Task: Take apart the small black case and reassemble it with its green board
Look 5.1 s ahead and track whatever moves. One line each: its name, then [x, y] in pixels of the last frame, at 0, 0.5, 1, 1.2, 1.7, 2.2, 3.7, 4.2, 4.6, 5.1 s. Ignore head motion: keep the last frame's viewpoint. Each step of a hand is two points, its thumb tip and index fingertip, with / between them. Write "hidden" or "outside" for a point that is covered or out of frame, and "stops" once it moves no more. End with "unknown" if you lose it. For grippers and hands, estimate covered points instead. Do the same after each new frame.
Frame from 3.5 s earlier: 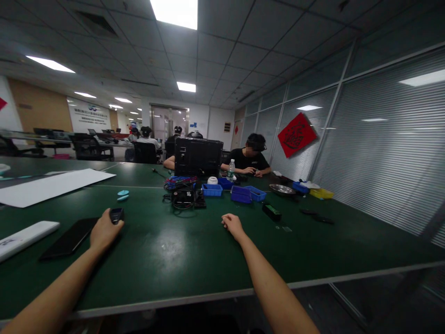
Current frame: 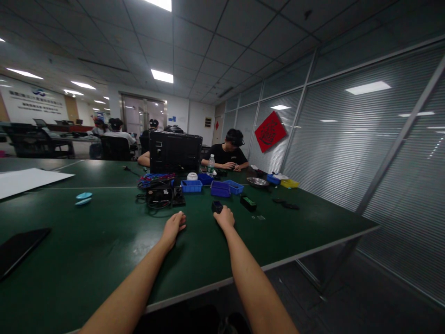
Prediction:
small black case: [217, 207] [223, 195] [205, 211] [199, 215] [196, 212] [192, 218] [196, 221] stops
green circuit board with display: hidden [218, 207] [218, 207] [218, 207] [218, 207] [218, 208] [220, 206] [205, 212] [202, 213] [197, 211]
left hand: [182, 212]/[185, 215] [183, 212]/[186, 215] [183, 212]/[186, 215] [183, 212]/[186, 215] [188, 217]/[188, 214] [193, 228]/[195, 222] [196, 231]/[200, 223] [193, 226]/[186, 207] [194, 231]/[188, 210] [191, 229]/[183, 208]
right hand: [216, 213]/[222, 209] [222, 199]/[227, 194] [209, 212]/[203, 214] [211, 213]/[208, 215] [194, 220]/[201, 209] [216, 213]/[222, 206] [220, 208]/[227, 207] [210, 218]/[208, 211] [208, 218]/[207, 211] [205, 217]/[203, 207]

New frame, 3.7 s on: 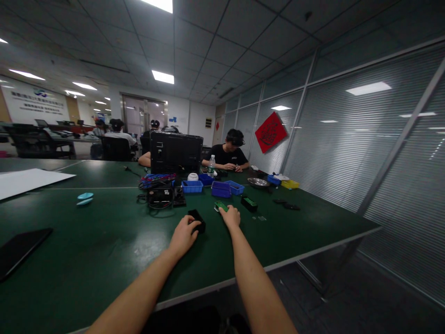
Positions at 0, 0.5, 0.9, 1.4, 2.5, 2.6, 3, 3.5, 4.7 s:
small black case: [197, 221] [198, 221] [199, 224] [196, 223] [198, 223] [200, 219] [201, 216] [192, 217] [208, 206]
green circuit board with display: [221, 206] [206, 213] [203, 214] [198, 212] [199, 219] [200, 215] [202, 212] [191, 215] hidden
left hand: [197, 231]/[201, 223] [194, 226]/[187, 207] [194, 232]/[189, 210] [192, 229]/[184, 208] [190, 228]/[187, 210] [190, 228]/[188, 210] [191, 227]/[189, 212] [194, 230]/[197, 226] [193, 229]/[195, 223]
right hand: [221, 209]/[228, 207] [211, 218]/[209, 211] [209, 219]/[208, 211] [206, 217]/[204, 208] [205, 226]/[203, 216] [205, 223]/[205, 214] [209, 212]/[208, 215] [196, 219]/[197, 214] [201, 217]/[207, 207]

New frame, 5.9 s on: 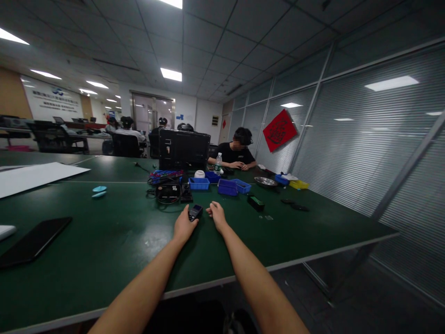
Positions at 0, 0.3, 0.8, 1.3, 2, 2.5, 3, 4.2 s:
small black case: [195, 212] [193, 214] [120, 214] [87, 215] [172, 211] [200, 210] [218, 205] [206, 220]
left hand: [196, 220]/[188, 205] [192, 221]/[187, 209] [122, 220]/[113, 210] [91, 212]/[70, 214] [174, 215]/[168, 210] unknown
right hand: [211, 204]/[211, 202] [215, 204]/[214, 203] [211, 206]/[210, 206] [211, 208]/[209, 206] [210, 207]/[208, 207] [203, 211]/[208, 203] [217, 210]/[223, 206] [216, 206]/[216, 213]

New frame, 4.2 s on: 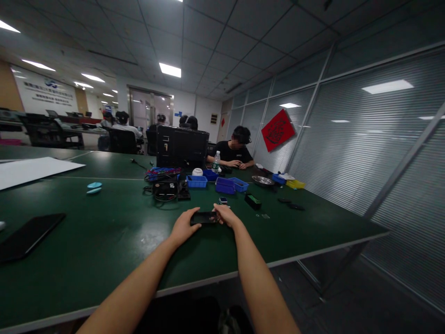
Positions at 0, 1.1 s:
green circuit board with display: [223, 201] [215, 206]

